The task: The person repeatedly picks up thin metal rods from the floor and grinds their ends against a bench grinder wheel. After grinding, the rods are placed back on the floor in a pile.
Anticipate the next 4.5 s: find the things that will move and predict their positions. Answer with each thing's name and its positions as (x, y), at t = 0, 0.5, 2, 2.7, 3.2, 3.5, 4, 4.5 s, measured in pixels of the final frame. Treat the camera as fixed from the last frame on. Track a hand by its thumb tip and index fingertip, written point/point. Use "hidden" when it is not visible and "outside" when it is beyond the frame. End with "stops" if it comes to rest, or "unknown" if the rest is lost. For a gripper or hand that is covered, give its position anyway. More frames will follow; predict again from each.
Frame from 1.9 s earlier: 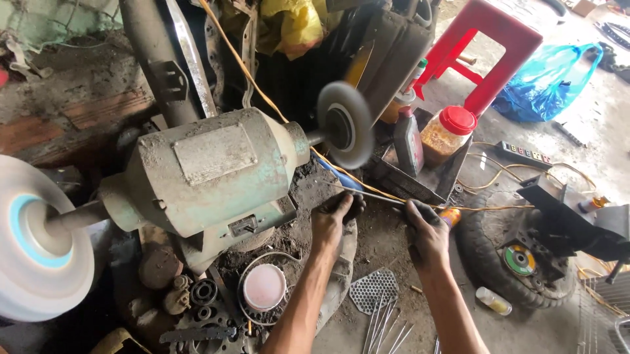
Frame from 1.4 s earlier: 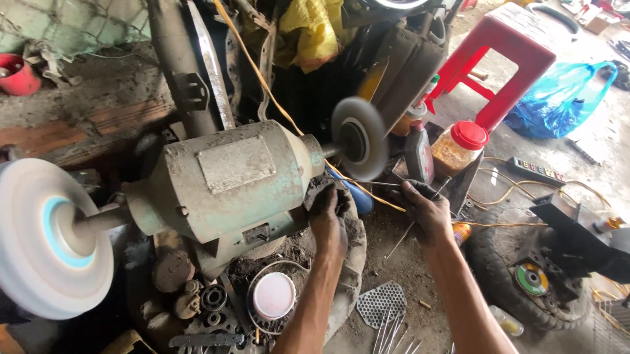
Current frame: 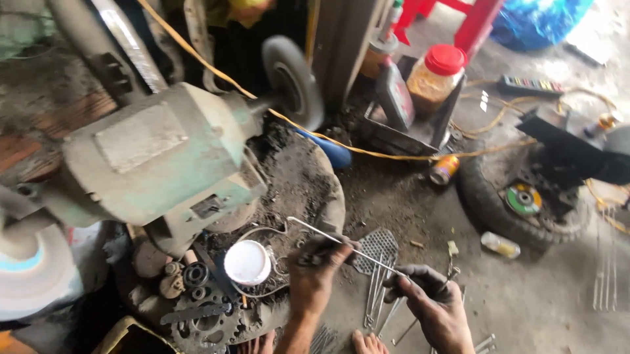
thin metal spoke: (346, 247) (365, 257) hidden hidden hidden hidden hidden hidden
thin metal spoke: (425, 308) (454, 312) (377, 197) (291, 150) (290, 149) (298, 139) (327, 119) (295, 156)
left hand: (347, 247)/(348, 241) (296, 238)/(304, 227) (354, 209)/(355, 204) (256, 184)/(255, 181) (255, 190)/(255, 184) (269, 167)/(273, 168) (287, 151)/(296, 155) (261, 196)/(269, 187)
right hand: (402, 281)/(395, 274) (428, 293)/(433, 282) (415, 179)/(411, 179) (324, 118)/(325, 115) (321, 119)/(321, 117) (335, 101)/(336, 103) (363, 79)/(367, 81) (326, 117)/(324, 114)

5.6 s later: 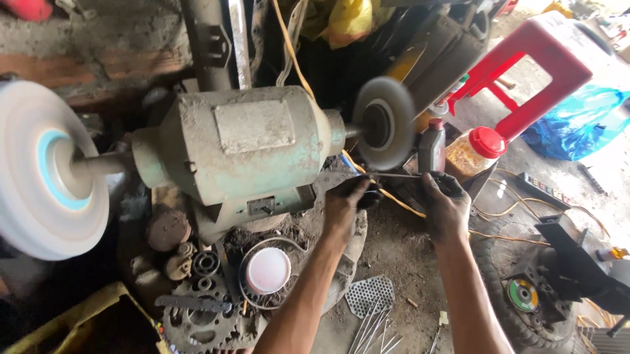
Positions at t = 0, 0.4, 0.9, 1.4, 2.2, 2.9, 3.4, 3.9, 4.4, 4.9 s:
thin metal spoke: (396, 175) (404, 176) (428, 184) (433, 188) (380, 172) (387, 165) (361, 177) (359, 178) (444, 263) (387, 216)
left hand: (367, 181)/(368, 181) (393, 176)/(393, 174) (422, 179)/(419, 181) (427, 183)/(424, 184) (342, 175)/(342, 176) (352, 166)/(353, 169) (315, 194)/(322, 193) (320, 197)/(324, 195) (381, 275)/(389, 264) (345, 233)/(348, 224)
right hand: (425, 174)/(430, 174) (422, 173)/(424, 178) (446, 183)/(450, 191) (455, 190)/(457, 197) (418, 160)/(420, 164) (434, 147)/(433, 149) (406, 154)/(399, 159) (409, 150)/(407, 161) (500, 268)/(493, 254) (431, 206)/(427, 197)

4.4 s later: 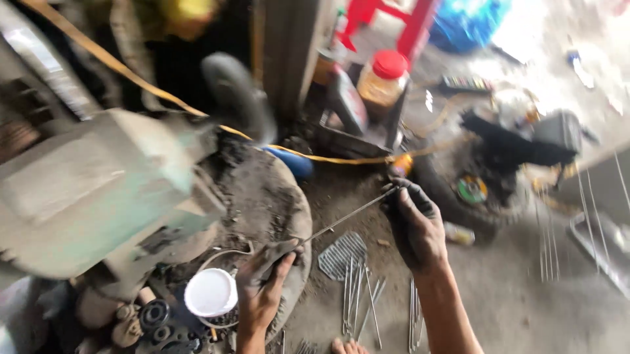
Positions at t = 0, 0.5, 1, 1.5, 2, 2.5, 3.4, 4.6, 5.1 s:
thin metal spoke: (349, 214) (285, 194) (251, 169) (307, 152) (375, 277) hidden hidden hidden hidden
thin metal spoke: hidden hidden hidden hidden hidden hidden (409, 305) (245, 175) (247, 172)
left hand: (292, 256)/(296, 242) (245, 233)/(246, 222) (225, 209)/(220, 193) (263, 193)/(267, 180) (366, 295)/(368, 286) (372, 319)/(364, 318) (411, 307)/(407, 307) (237, 195)/(236, 183) (240, 203)/(239, 186)
right hand: (402, 193)/(395, 181) (326, 162)/(323, 154) (277, 124)/(280, 121) (348, 118)/(349, 109) (386, 262)/(389, 251) (400, 318)/(400, 318) (394, 335)/(396, 330) (241, 166)/(244, 166) (236, 169)/(249, 172)

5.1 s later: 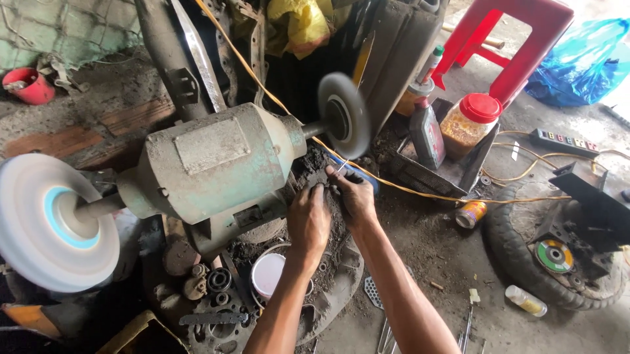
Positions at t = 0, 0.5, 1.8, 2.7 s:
left hand: (319, 200)/(321, 185) (406, 332)/(400, 329) (436, 336)/(427, 330) (319, 204)/(320, 205)
right hand: (326, 168)/(334, 174) (457, 314)/(463, 318) (418, 348)/(418, 350) (340, 188)/(336, 186)

